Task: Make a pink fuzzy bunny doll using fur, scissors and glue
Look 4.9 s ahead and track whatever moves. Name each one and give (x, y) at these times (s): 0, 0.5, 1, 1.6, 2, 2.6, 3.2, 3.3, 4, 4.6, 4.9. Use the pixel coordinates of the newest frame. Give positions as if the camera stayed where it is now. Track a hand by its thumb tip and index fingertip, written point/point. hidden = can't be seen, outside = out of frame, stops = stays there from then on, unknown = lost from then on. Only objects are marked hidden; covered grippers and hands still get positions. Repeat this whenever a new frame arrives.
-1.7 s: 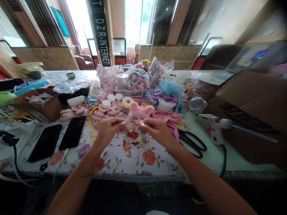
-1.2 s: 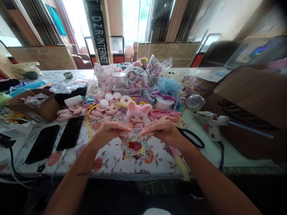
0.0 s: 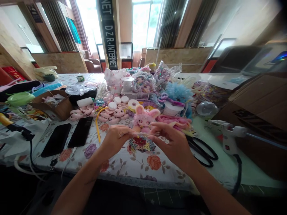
clear bag of colorful beads: (142, 144) (143, 144) (82, 95) (89, 103) stops
left hand: (137, 133)/(138, 136) (136, 132)/(138, 134) (74, 95)/(77, 94) (90, 99)/(83, 90) (142, 111)/(135, 98) (146, 122)/(139, 103) (146, 123)/(140, 112) (146, 123)/(141, 113) (149, 126)/(140, 108) (147, 123)/(138, 104) (147, 123)/(137, 104)
right hand: (150, 135)/(149, 129) (150, 131)/(148, 134) (156, 139)/(152, 140) (155, 142)/(150, 143) (161, 135)/(157, 134) (148, 112)/(146, 113) (149, 113)/(146, 113) (152, 112)/(147, 110) (150, 113)/(149, 114) stops

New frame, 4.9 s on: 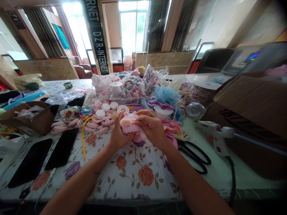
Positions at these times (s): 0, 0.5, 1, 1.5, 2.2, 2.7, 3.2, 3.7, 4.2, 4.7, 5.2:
pink fuzzy bunny doll: (132, 127) (134, 128) (131, 128) (130, 129) (131, 134) stops
white hot glue gun: (217, 131) (217, 131) (217, 131) (217, 131) (217, 131) (217, 131) (226, 135) (174, 177) (169, 179) stops
small pink ornament: hidden hidden hidden hidden (129, 125) (131, 127) (134, 146) (131, 150) stops
left hand: (135, 131)/(124, 111) (136, 131)/(127, 116) (133, 128)/(128, 120) (114, 114)/(125, 113) (131, 125)/(130, 125) (130, 129)/(129, 127) (133, 144)/(132, 145) (131, 150)/(131, 151) stops
right hand: (137, 120)/(135, 122) (139, 117)/(135, 116) (134, 129)/(136, 116) (132, 130)/(133, 124) (130, 136)/(130, 124) (228, 148)/(230, 144) (213, 142)/(227, 152) (158, 189)/(158, 194) (155, 184)/(154, 196) (154, 184)/(152, 192) (154, 185)/(153, 194)

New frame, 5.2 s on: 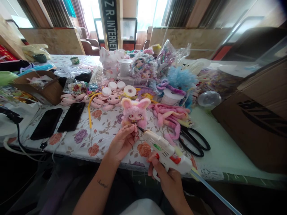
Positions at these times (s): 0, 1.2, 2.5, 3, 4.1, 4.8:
white hot glue gun: (167, 152) (166, 155) (164, 155) (163, 154) (232, 124) (232, 125)
left hand: (135, 126)/(135, 128) (133, 126)/(133, 125) (131, 124)/(131, 125) (129, 124)/(129, 124) (134, 127)/(133, 126) (140, 132)/(139, 123)
right hand: (152, 156)/(150, 162) (151, 157)/(150, 165) (150, 158)/(148, 163) (150, 158)/(146, 163) (221, 134)/(223, 134) (149, 130)/(148, 133)

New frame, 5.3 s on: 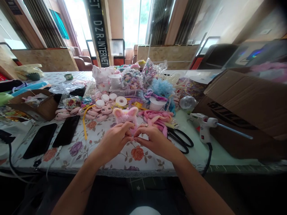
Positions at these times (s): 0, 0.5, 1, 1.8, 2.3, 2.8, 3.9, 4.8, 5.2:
left hand: (132, 136)/(135, 129) (125, 119)/(126, 116) (129, 120)/(131, 115) (128, 124)/(132, 120) (127, 120)/(128, 115) (128, 122)/(129, 118) stops
right hand: (135, 138)/(135, 141) (145, 108)/(145, 111) (131, 103)/(132, 105) (129, 110)/(129, 111) (130, 109)/(130, 110) (132, 107)/(133, 109) (131, 108)/(132, 110) (130, 112)/(128, 115) (131, 113)/(128, 116)

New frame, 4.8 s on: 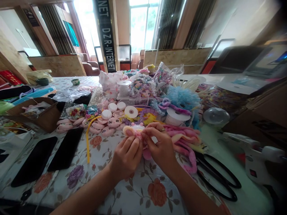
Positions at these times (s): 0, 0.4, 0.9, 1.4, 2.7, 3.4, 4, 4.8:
pink fuzzy bunny doll: (140, 139) (140, 139) (140, 139) (140, 139) (139, 144) (139, 145) (140, 141) (142, 141)
left hand: (140, 146)/(144, 142) (141, 147)/(145, 142) (141, 146)/(145, 141) (141, 146)/(145, 142) (138, 135)/(139, 136) (139, 136)/(140, 137) (140, 134)/(140, 134) (144, 120)/(140, 124)
right hand: (145, 132)/(142, 136) (146, 133)/(143, 137) (146, 133)/(142, 137) (145, 133)/(142, 138) (143, 134)/(141, 137) (143, 135)/(141, 138) (139, 149)/(139, 124) (140, 144)/(141, 134)

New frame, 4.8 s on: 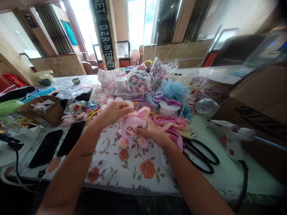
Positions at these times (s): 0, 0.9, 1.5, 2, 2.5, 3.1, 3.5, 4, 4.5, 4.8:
black smartphone with white cable: (71, 139) (71, 139) (71, 139) (71, 139) (71, 139) (71, 139) (70, 135) (67, 130) (109, 134) (110, 135)
left hand: (135, 109)/(132, 114) (136, 111)/(134, 115) (138, 115)/(134, 116) (139, 117)/(135, 115) (135, 119)/(135, 115) (88, 118)/(83, 117) unknown
right hand: (133, 129)/(134, 122) (133, 129)/(135, 122) (134, 130)/(136, 122) (133, 129)/(136, 121) (133, 126)/(137, 119) (132, 129)/(134, 122) (132, 127)/(139, 109) (139, 132)/(135, 127) (120, 145)/(119, 129) (118, 146)/(117, 128)

